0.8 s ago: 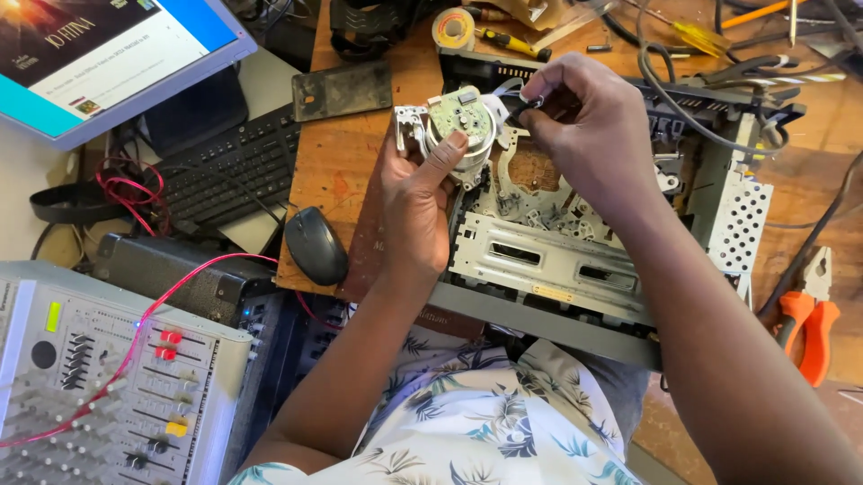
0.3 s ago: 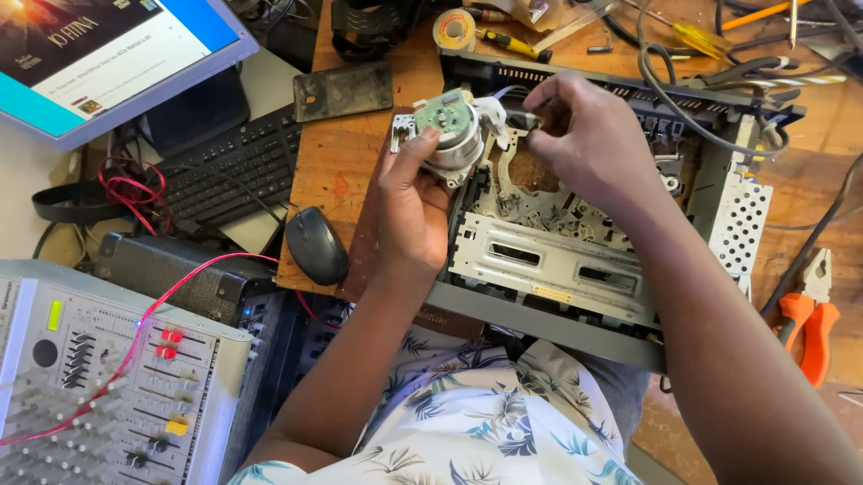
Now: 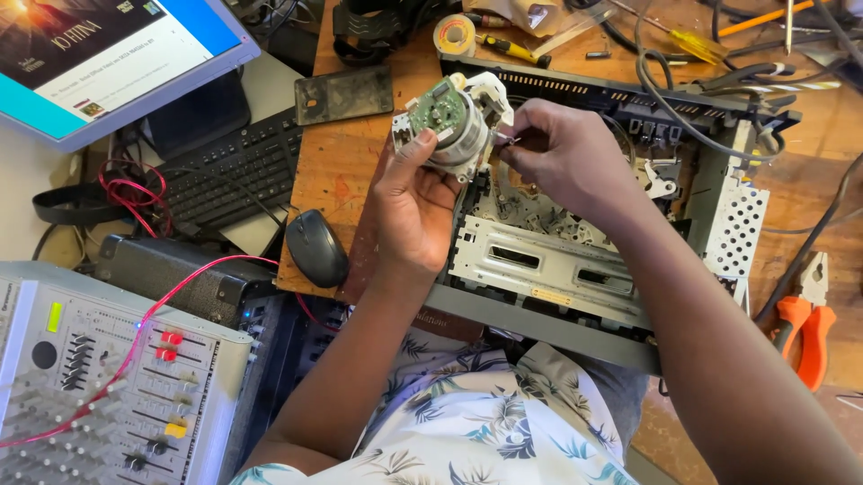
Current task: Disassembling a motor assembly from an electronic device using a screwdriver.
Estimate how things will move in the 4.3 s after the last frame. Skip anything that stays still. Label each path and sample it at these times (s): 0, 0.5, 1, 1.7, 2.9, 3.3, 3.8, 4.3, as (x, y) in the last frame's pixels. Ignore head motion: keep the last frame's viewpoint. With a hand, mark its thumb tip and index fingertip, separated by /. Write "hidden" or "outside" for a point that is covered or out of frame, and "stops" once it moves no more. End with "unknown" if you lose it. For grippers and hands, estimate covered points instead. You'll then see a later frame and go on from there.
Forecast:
silver drum motor assembly with green circuit board: (452, 127) (458, 129) (458, 128) (456, 124) (465, 120) (459, 119) (475, 126) (473, 130)
left hand: (424, 135)/(427, 126) (436, 143)/(439, 138) (433, 143)/(436, 132) (439, 140)/(439, 121) (461, 148)/(454, 129) (449, 140)/(450, 124) (471, 155)/(472, 135) (471, 166)/(464, 133)
right hand: (507, 158)/(507, 148) (486, 145)/(494, 125) (488, 142)/(499, 120) (492, 144)/(505, 123) (504, 118)/(519, 108) (500, 121)/(514, 107) (514, 113)/(530, 98) (504, 112)/(518, 85)

